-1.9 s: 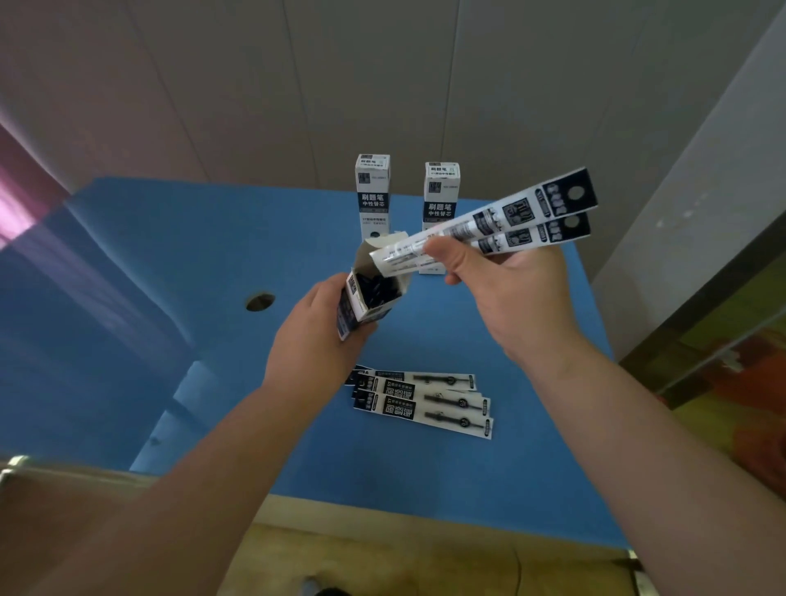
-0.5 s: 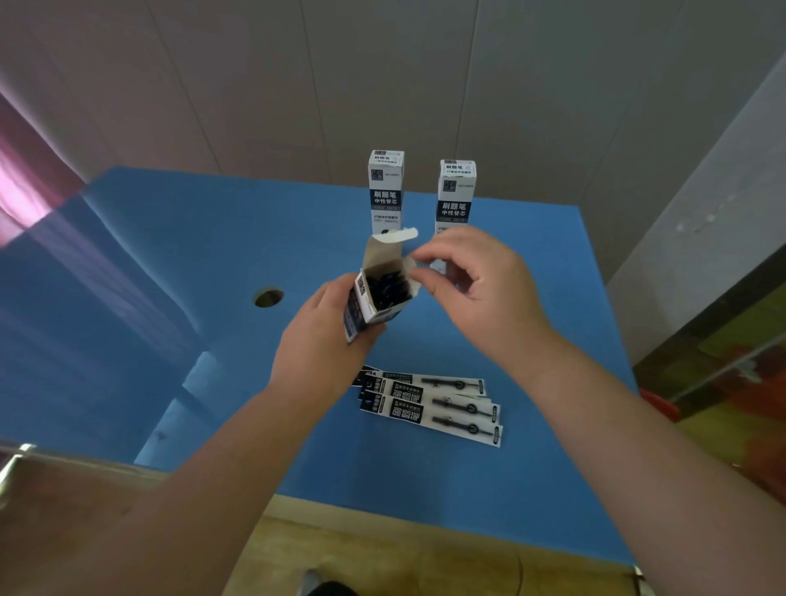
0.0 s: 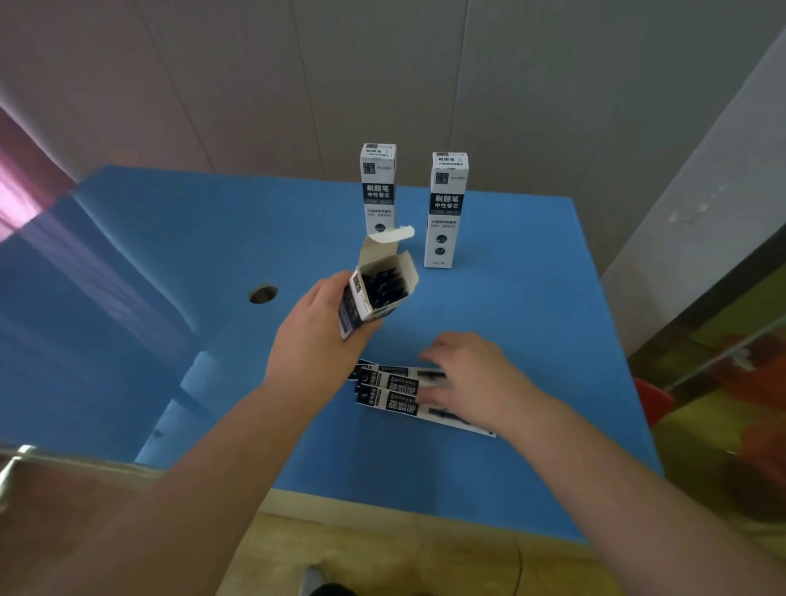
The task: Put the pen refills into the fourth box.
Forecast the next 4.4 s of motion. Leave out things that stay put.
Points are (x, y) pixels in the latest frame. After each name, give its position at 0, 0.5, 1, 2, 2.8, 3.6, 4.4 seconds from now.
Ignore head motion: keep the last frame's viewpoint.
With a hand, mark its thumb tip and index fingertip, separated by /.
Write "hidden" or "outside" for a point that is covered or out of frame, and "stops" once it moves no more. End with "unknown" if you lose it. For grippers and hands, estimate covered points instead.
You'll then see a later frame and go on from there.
white and black pen refill box: (372, 295) (354, 309) (343, 311) (331, 285) (326, 289) (329, 284) (338, 283)
bunch of packaged pen refills: (408, 382) (406, 387) (392, 390) (253, 249) (162, 222) (228, 238) hidden
left hand: (375, 320)/(361, 278) (361, 330)/(343, 294) (347, 333)/(330, 294) (324, 309)/(324, 274) (322, 309)/(321, 277) (325, 306)/(323, 272) (339, 307)/(334, 263)
right hand: (412, 393)/(421, 358) (419, 395)/(421, 364) (418, 391)/(422, 380) (364, 258)/(366, 274) (292, 247)/(297, 230) (326, 250)/(327, 238) (404, 397)/(407, 369)

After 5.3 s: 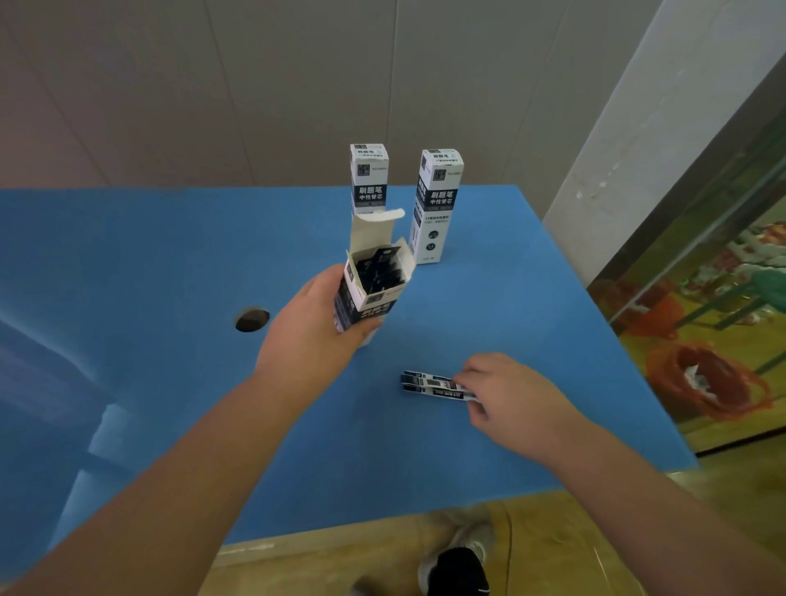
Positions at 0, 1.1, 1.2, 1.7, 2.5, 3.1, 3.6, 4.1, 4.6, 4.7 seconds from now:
white and black pen refill box: (368, 292) (373, 296) (375, 294) (380, 298) (381, 299) (382, 301) (383, 302) (380, 303) (378, 292) (384, 290)
bunch of packaged pen refills: (457, 390) (459, 376) (473, 366) (494, 324) (487, 236) (419, 260) (414, 277) hidden hidden hidden
left hand: (374, 317)/(363, 275) (376, 319)/(364, 275) (376, 320)/(364, 274) (382, 321)/(371, 279) (387, 322)/(379, 279) (393, 323)/(382, 282) (391, 326)/(381, 286) (390, 328)/(378, 286) (388, 319)/(380, 276) (394, 315)/(386, 267)
right hand: (472, 400)/(458, 392) (467, 387)/(480, 396) (470, 370)/(482, 382) (487, 310)/(483, 313) (468, 233)/(464, 253) (396, 265)/(414, 294) (404, 286)/(427, 309) (405, 292)/(411, 311) (389, 279)/(390, 257) (397, 271)/(417, 233)

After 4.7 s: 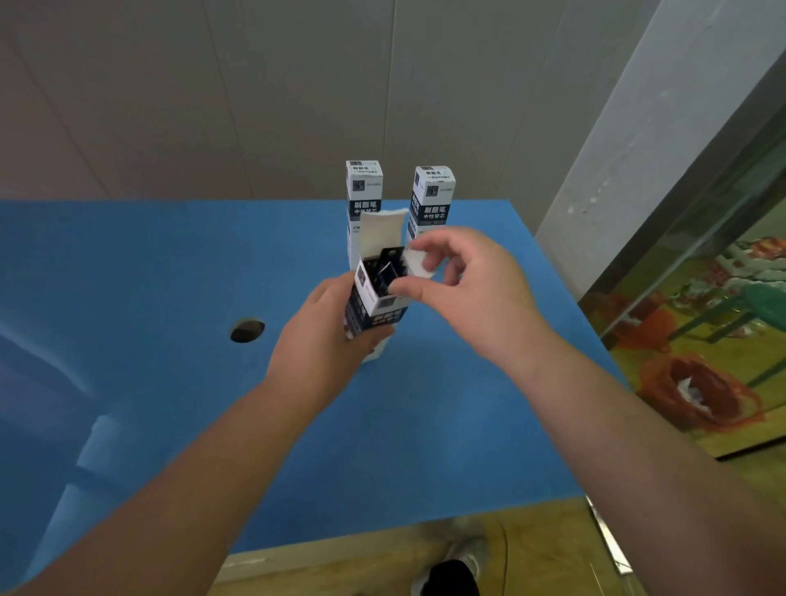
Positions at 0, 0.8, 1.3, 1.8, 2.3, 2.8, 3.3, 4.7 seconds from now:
white and black pen refill box: (376, 302) (409, 307) (410, 305) (406, 308) (408, 308) (406, 310) (401, 315) (497, 229)
left hand: (386, 327)/(378, 279) (403, 301)/(388, 262) (402, 297)/(409, 259) (391, 276)/(394, 243) (390, 275)/(407, 255) (396, 280)/(406, 271) (399, 347)/(403, 306) (493, 260)/(469, 235)
right hand: (388, 284)/(408, 247) (422, 279)/(433, 246) (432, 258)/(433, 257) (429, 264)/(423, 248) (423, 272)/(427, 261) (422, 287)/(423, 281) (414, 343)/(421, 321) (506, 262)/(503, 251)

